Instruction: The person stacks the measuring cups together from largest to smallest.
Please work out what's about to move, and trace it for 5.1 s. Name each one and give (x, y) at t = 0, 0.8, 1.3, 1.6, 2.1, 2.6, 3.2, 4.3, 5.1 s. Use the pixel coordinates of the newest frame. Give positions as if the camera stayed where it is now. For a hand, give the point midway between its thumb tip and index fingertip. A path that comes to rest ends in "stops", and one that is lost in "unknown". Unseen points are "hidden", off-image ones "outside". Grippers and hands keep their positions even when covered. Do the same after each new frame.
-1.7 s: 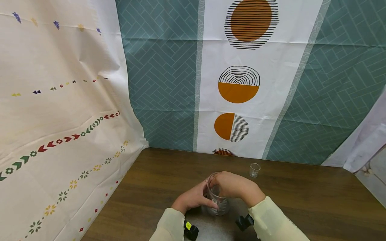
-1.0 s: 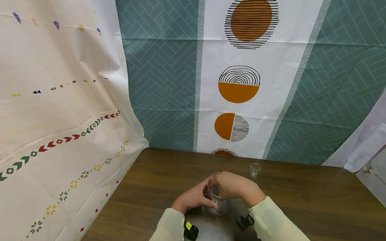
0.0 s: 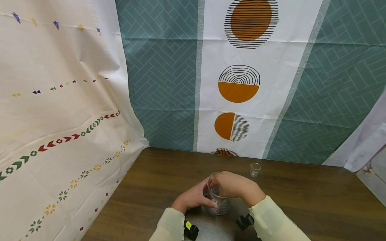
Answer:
right hand: (213, 195) (213, 196) (213, 195) (213, 194) (214, 194) (215, 193) (216, 192) (219, 186) (221, 181)

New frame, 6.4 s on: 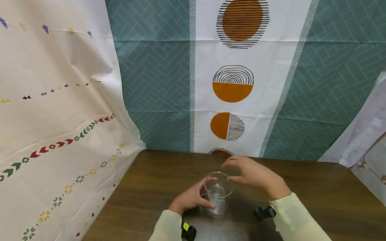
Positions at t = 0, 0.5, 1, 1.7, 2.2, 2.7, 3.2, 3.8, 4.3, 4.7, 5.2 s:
right hand: (224, 175) (225, 173) (227, 172) (231, 171) (233, 170) (236, 169) (238, 170) (241, 169) stops

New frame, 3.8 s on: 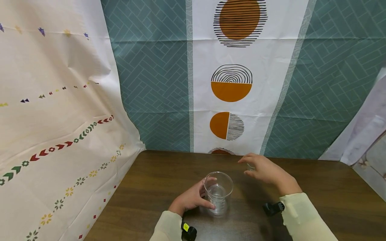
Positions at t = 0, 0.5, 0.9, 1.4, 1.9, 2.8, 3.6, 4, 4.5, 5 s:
right hand: (241, 169) (242, 169) (242, 168) (242, 168) (243, 167) (244, 167) (246, 167) stops

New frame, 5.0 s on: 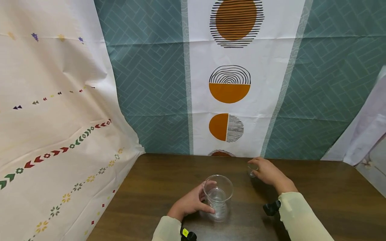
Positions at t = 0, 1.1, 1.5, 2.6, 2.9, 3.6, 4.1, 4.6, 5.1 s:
small clear glass measuring cup: (253, 170) (252, 171) (252, 171) (251, 170) (250, 169) (250, 169) (247, 169) stops
right hand: (249, 168) (248, 168) (249, 168) (247, 166) (246, 166) (245, 166) (242, 165) stops

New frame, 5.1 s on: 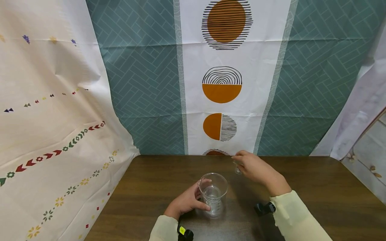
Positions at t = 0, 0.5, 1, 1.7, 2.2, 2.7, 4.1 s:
small clear glass measuring cup: (238, 167) (236, 167) (234, 168) (231, 169) (229, 171) (227, 173) (217, 180)
right hand: (233, 163) (231, 164) (230, 165) (227, 166) (224, 168) (221, 169) (212, 178)

